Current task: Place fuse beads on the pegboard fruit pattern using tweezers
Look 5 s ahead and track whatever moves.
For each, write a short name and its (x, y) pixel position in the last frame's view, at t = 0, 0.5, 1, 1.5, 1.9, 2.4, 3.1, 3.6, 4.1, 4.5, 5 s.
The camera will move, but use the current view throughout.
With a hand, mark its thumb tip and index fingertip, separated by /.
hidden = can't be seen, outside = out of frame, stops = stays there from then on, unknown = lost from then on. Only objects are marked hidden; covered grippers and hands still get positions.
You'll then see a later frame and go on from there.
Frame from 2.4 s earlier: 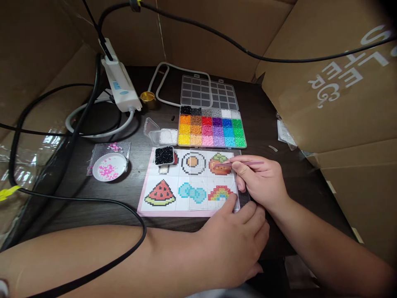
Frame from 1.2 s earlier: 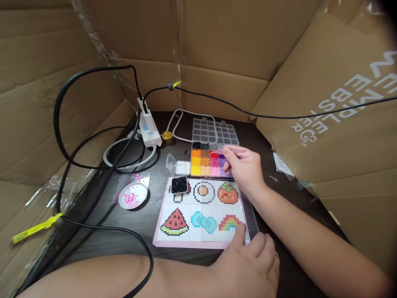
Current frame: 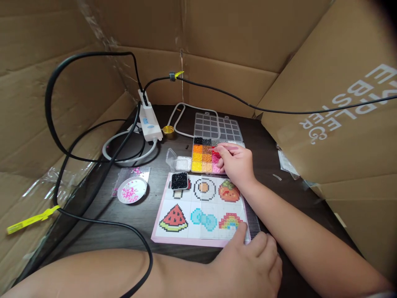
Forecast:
pink tweezers: (220, 149) (221, 149) (250, 163) (249, 191) (249, 192) (248, 191) (250, 190) (250, 190) (250, 189) (257, 181) (258, 178)
left hand: (285, 287)/(279, 253) (285, 292)/(279, 254) outside/(281, 253) outside/(283, 256) outside/(283, 262) outside/(284, 263) outside/(282, 257) outside/(283, 258) outside/(283, 257) outside/(283, 256) outside/(281, 256)
right hand: (217, 146)/(215, 148) (218, 146)/(216, 148) (250, 157)/(245, 159) (245, 188)/(240, 189) (244, 189)/(240, 193) (244, 189)/(239, 191) (244, 188)/(240, 190) (245, 187)/(241, 189) (248, 185)/(244, 187) (262, 173)/(255, 176) (265, 172)/(259, 174)

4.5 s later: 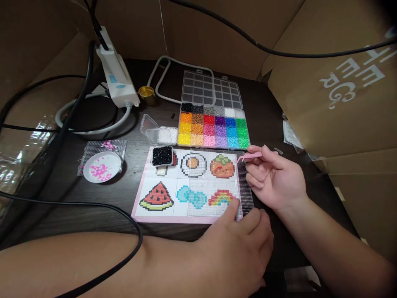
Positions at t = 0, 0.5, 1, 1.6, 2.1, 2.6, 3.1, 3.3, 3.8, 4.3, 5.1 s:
pink tweezers: (253, 155) (255, 152) (254, 151) (256, 149) (275, 120) (213, 110) (212, 115) (211, 114) (210, 114) (211, 113) (260, 152)
left hand: (270, 280)/(272, 231) (269, 280)/(270, 230) (270, 281)/(272, 230) (270, 280)/(270, 229) (270, 281)/(269, 227) (270, 265)/(269, 229) (270, 248)/(268, 228) (271, 250)/(269, 228) (270, 250)/(268, 228) (268, 251)/(268, 227) (269, 285)/(271, 231)
right hand: (261, 145)/(252, 149) (264, 144)/(257, 146) (259, 146)/(253, 147) (262, 143)/(254, 143) (270, 115)/(268, 119) (204, 108)/(200, 110) (204, 113)/(202, 114) (203, 113)/(201, 114) (204, 114)/(201, 115) (203, 113)/(201, 115) (252, 148)/(248, 146)

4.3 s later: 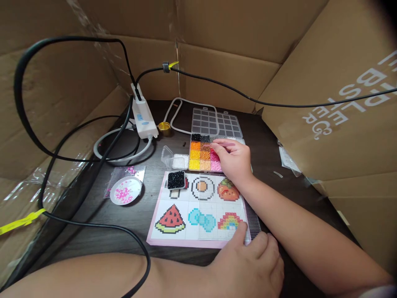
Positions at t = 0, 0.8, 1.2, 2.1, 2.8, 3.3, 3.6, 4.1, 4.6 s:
pink tweezers: (219, 144) (263, 178) (259, 191) (252, 191) (255, 190) (261, 178) (228, 147) (218, 145) (217, 145)
left hand: (282, 279)/(279, 253) outside/(283, 257) outside/(282, 254) outside/(283, 254) outside/(283, 255) outside/(281, 255) outside/(280, 254) (283, 276)/(279, 254) (283, 276)/(278, 255)
right hand: (213, 144)/(211, 145) (255, 175)/(252, 172) (249, 188)/(246, 188) (246, 189)/(243, 188) (247, 187)/(245, 187) (254, 176)/(251, 173) (224, 145)/(223, 145) (214, 142)/(214, 143) (212, 143)/(213, 143)

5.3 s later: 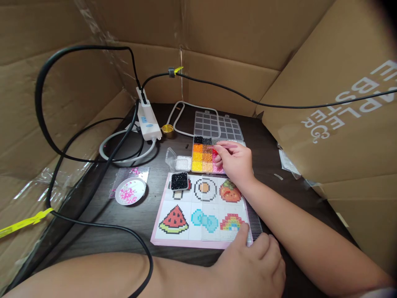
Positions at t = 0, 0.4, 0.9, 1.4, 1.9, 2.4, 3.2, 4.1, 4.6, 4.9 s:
pink tweezers: (220, 147) (220, 146) (235, 149) (258, 189) (254, 191) (253, 190) (258, 178) (222, 147) (219, 147) (219, 146)
left hand: (285, 280)/(281, 255) (286, 282)/(282, 255) outside/(282, 256) outside/(284, 254) outside/(285, 257) outside/(285, 255) outside/(283, 257) (285, 276)/(281, 255) stops
right hand: (215, 145)/(215, 146) (215, 146)/(215, 146) (228, 144)/(226, 144) (252, 188)/(248, 187) (247, 189)/(243, 189) (247, 189)/(243, 189) (251, 177)/(249, 175) (217, 145)/(217, 146) (213, 146)/(213, 145) (213, 146)/(212, 147)

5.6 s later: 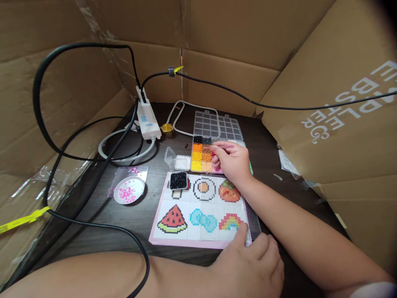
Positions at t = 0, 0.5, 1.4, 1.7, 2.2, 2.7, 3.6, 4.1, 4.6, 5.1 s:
pink tweezers: (218, 147) (217, 146) (229, 144) (248, 157) (257, 193) (253, 193) (254, 192) (260, 182) (258, 185) (255, 185)
left hand: (283, 278)/(281, 256) (283, 279)/(280, 256) outside/(281, 256) outside/(281, 257) outside/(283, 260) outside/(283, 259) outside/(284, 260) outside/(284, 259) outside/(285, 261) outside/(284, 262)
right hand: (212, 145)/(211, 146) (211, 145)/(212, 146) (222, 142)/(221, 142) (237, 155)/(235, 155) (250, 190)/(247, 190) (245, 191)/(242, 191) (247, 190)/(245, 189) (258, 179)/(253, 179) (256, 182)/(251, 184) (253, 182)/(248, 185)

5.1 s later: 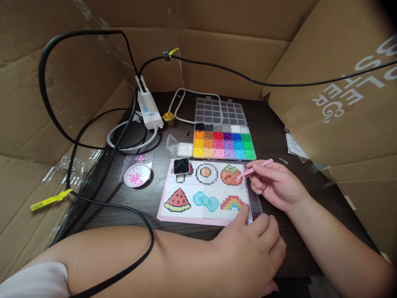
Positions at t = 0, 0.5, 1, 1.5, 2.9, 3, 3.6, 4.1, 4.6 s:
pink tweezers: (255, 168) (254, 168) (262, 160) (236, 129) (231, 140) (231, 140) (231, 140) (232, 141) (232, 144)
left hand: (283, 287)/(282, 238) (284, 286)/(283, 237) (282, 286)/(282, 235) (281, 288)/(282, 236) (283, 283)/(282, 236) (283, 283)/(283, 236) (292, 280)/(289, 243) (277, 278)/(280, 259) (281, 282)/(281, 256)
right hand: (253, 164)/(248, 168) (252, 164)/(248, 166) (257, 157)/(255, 160) (228, 127)/(226, 132) (224, 138)/(224, 141) (224, 138)/(224, 141) (224, 139)/(223, 143) stops

